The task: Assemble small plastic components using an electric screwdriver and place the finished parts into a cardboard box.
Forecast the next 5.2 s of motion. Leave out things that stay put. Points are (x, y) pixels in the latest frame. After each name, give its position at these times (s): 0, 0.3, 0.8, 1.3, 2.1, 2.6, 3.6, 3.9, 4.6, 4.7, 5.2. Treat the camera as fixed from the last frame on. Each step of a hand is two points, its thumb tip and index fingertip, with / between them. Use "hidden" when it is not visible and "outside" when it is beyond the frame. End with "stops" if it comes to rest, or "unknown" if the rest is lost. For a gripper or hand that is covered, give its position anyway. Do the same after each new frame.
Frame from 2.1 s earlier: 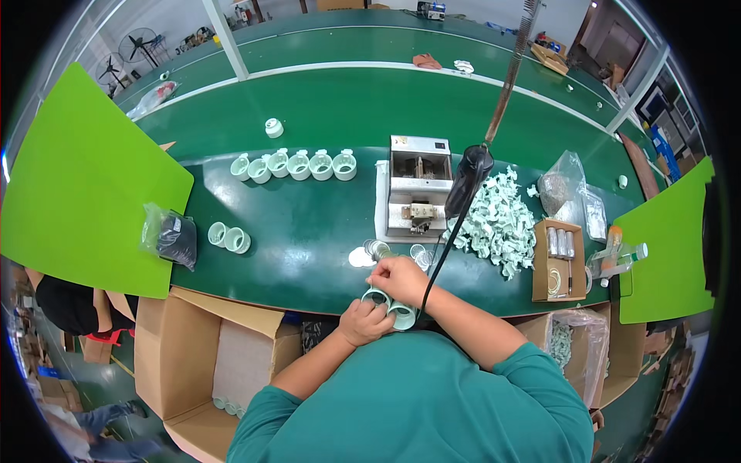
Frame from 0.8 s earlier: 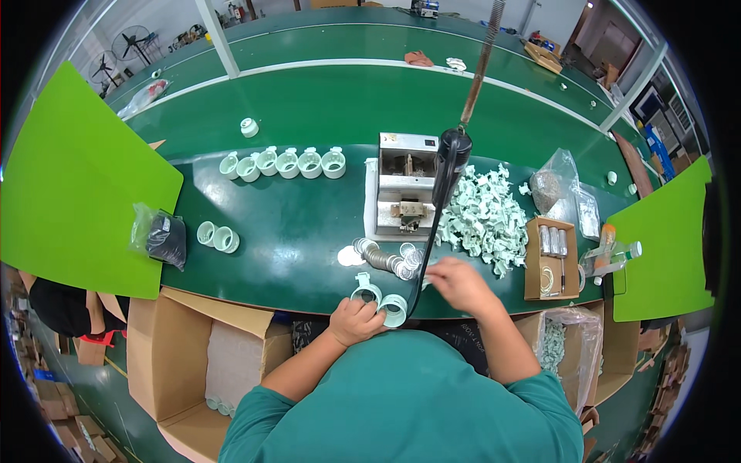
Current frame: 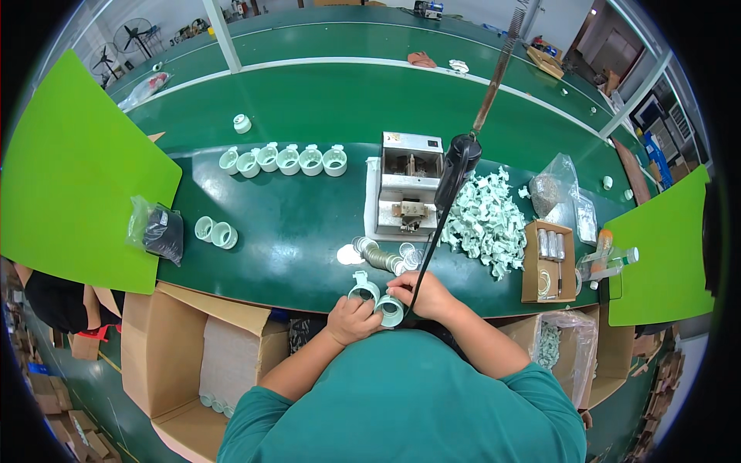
black electric screwdriver: (457, 170) (457, 170) (453, 196) (403, 251) (354, 277) (450, 212) (372, 262) (372, 278) (429, 264) (417, 282) (399, 288)
left hand: (386, 323)/(378, 314) (389, 320)/(371, 316) (392, 314)/(373, 312) (391, 317)/(376, 309) (399, 312)/(392, 286) (389, 319)/(375, 313) (392, 316)/(383, 301) (395, 316)/(385, 300) (389, 317)/(376, 309) stops
right hand: (390, 293)/(389, 287) (452, 232)/(472, 209) (423, 194)/(436, 167) (376, 263)/(385, 206) (331, 287)/(333, 273) (413, 217)/(430, 184) (351, 274)/(352, 258) (345, 285)/(348, 270) (396, 276)/(402, 235) (386, 288)/(391, 250) (369, 292)/(373, 276)

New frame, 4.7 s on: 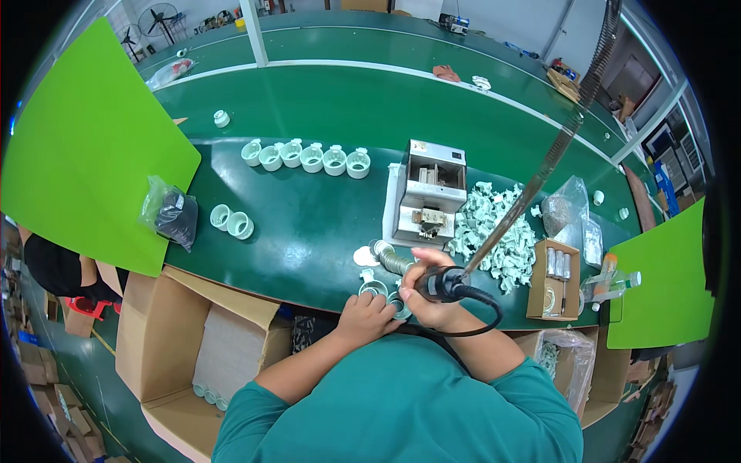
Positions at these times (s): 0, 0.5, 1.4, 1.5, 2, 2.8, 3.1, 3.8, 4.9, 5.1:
black electric screwdriver: (438, 285) (417, 292) (451, 282) (446, 289) (432, 286) (488, 280) (493, 284) (482, 284) stops
mint plastic cup housing: (373, 293) (372, 292) (373, 292) (373, 292) (373, 291) (281, 195) (263, 178) hidden (243, 171) (243, 172)
mint plastic cup housing: (398, 306) (399, 305) (400, 304) (400, 304) (398, 304) (305, 196) (278, 184) (260, 178) stops
small mint plastic clip: (367, 274) (365, 274) (366, 275) (366, 274) (366, 273) (273, 186) hidden hidden hidden (238, 187)
small mint plastic clip: hidden hidden (402, 284) (402, 284) (362, 242) (304, 182) hidden hidden (260, 192) (260, 192)
left hand: (397, 321)/(388, 309) (398, 319)/(386, 310) (399, 320)/(386, 312) (399, 320)/(387, 312) (399, 318)/(390, 307) (312, 206)/(298, 201) (283, 182)/(269, 187) (246, 191)/(248, 188) (240, 173)/(233, 176) (221, 203)/(218, 202)
right hand: (403, 290)/(412, 253) (385, 294)/(391, 278) (416, 290)/(427, 250) (410, 294)/(421, 257) (402, 287)/(412, 284) (461, 283)/(475, 264) (467, 285)/(483, 267) (454, 286)/(471, 267) stops

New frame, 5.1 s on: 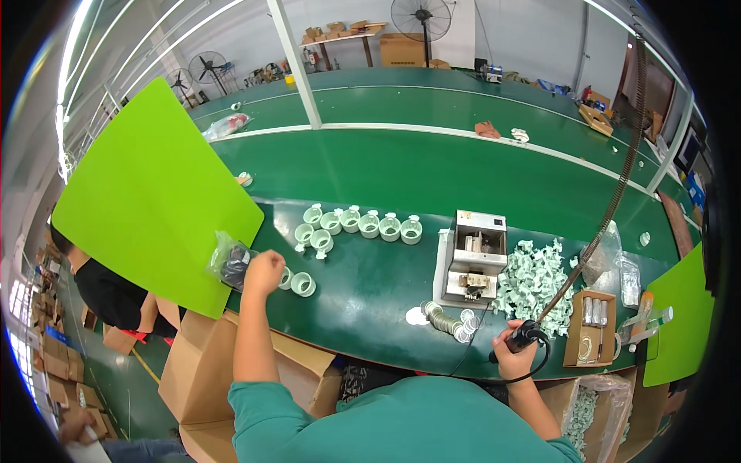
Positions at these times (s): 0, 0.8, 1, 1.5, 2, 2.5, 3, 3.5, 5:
black electric screwdriver: (518, 339) (516, 342) (516, 344) (512, 343) (512, 346) (511, 350) (510, 353) (515, 352) (520, 291)
mint plastic cup housing: (282, 277) (284, 278) (282, 281) hidden hidden hidden (294, 300) (297, 298) (406, 343)
mint plastic cup housing: (303, 284) (303, 284) (303, 284) (303, 284) (310, 291) (318, 303) (318, 302) (318, 302) (425, 353)
left hand: (283, 263)/(280, 261) (289, 279)/(287, 276) (277, 287)/(282, 283) (275, 295)/(279, 288) (309, 303)/(305, 297) (316, 308)/(311, 298) (303, 311)/(305, 292) (298, 309)/(303, 289) (428, 367)/(413, 361)
right hand: (492, 340)/(507, 322) (490, 343)/(504, 326) (490, 344)/(505, 326) (484, 347)/(498, 328) (484, 348)/(499, 329) (484, 352)/(498, 333) (483, 355)/(497, 337) (487, 354)/(500, 336) (491, 296)/(507, 275)

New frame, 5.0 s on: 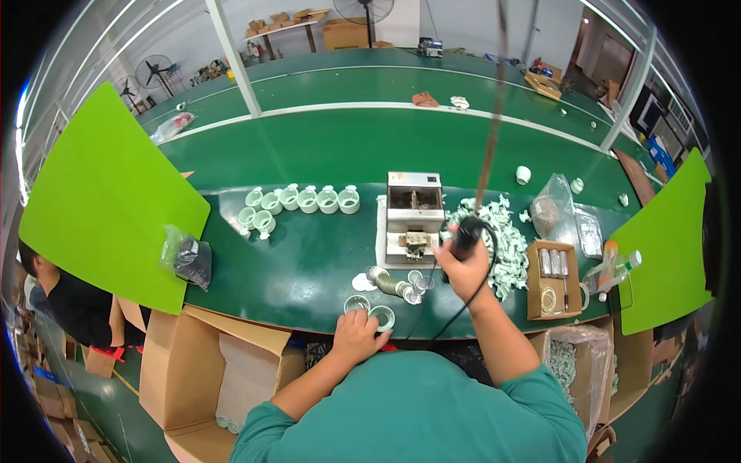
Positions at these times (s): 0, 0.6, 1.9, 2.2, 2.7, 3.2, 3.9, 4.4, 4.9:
black electric screwdriver: (463, 241) (431, 212) stops
small mint plastic clip: hidden (458, 261) (384, 289) (379, 293) stops
small mint plastic clip: hidden hidden hidden hidden hidden hidden (458, 273) (455, 277) (400, 310)
right hand: (436, 251)/(450, 229) (450, 258)/(456, 250) (388, 306)/(386, 292) (385, 297)/(384, 289) (375, 291)/(378, 286) (374, 293)/(376, 290) (460, 279)/(462, 272) (454, 283)/(455, 278) (399, 308)/(398, 305)

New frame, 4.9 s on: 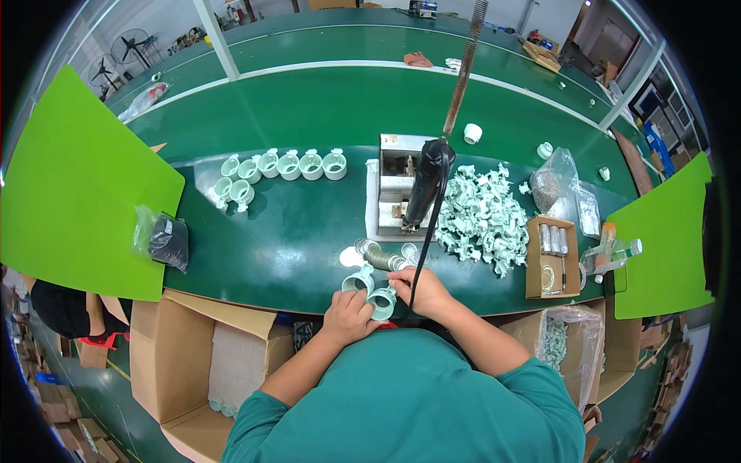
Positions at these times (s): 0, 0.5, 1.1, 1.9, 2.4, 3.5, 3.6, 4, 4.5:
black electric screwdriver: (427, 183) (427, 183) (458, 184) (393, 259) (373, 271) (433, 229) (421, 254) (390, 263) (387, 279)
left hand: (383, 321)/(367, 310) (386, 322)/(367, 311) (388, 321)/(368, 319) (391, 320)/(373, 313) (391, 322)/(381, 302) (392, 318)/(374, 314) (394, 318)/(375, 313) (395, 319)/(380, 307) (395, 319)/(380, 307)
right hand: (390, 284)/(389, 281) (396, 286)/(396, 281) (413, 184)/(433, 158) (360, 272)/(373, 215) (341, 280)/(341, 248) (396, 245)/(411, 188) (382, 269)/(399, 206) (359, 281)/(364, 238) (359, 283)/(367, 261)

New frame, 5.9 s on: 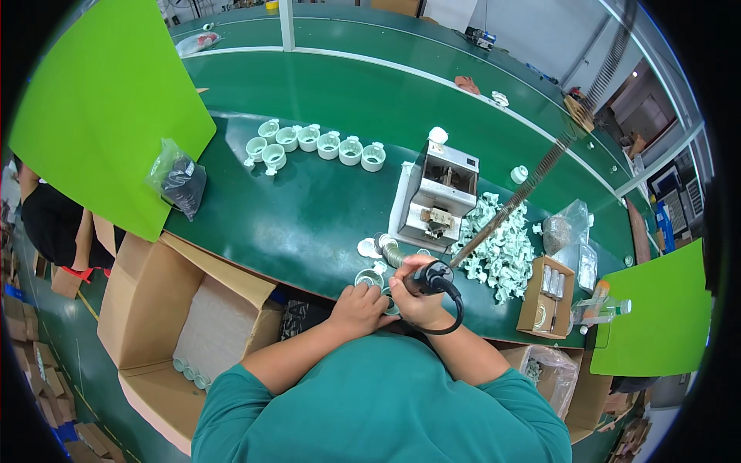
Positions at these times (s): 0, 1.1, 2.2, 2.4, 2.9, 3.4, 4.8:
black electric screwdriver: (427, 279) (476, 227) (435, 295) (448, 287) (492, 282) (493, 292) (487, 296)
mint plastic cup housing: (368, 281) (366, 280) (365, 281) (365, 280) (280, 223) (284, 228) (294, 154)
mint plastic cup housing: (390, 302) (391, 298) (389, 300) (390, 298) (307, 226) stops
small mint plastic clip: (380, 266) (377, 265) (376, 265) (378, 265) (281, 208) hidden hidden
small mint plastic clip: hidden (402, 280) (399, 274) (408, 275) (352, 192) (377, 152) (377, 152)
left hand: (392, 317)/(379, 307) (391, 315)/(376, 308) (392, 313)/(376, 306) (389, 315)/(373, 307) (318, 238)/(299, 229) (284, 221)/(293, 216) (297, 149)/(292, 150)
right hand: (391, 282)/(408, 254) (441, 232)/(460, 202) (399, 292)/(415, 274) (409, 291)/(431, 266) (457, 281)/(481, 257) (462, 291)/(487, 271) (459, 295)/(482, 279)

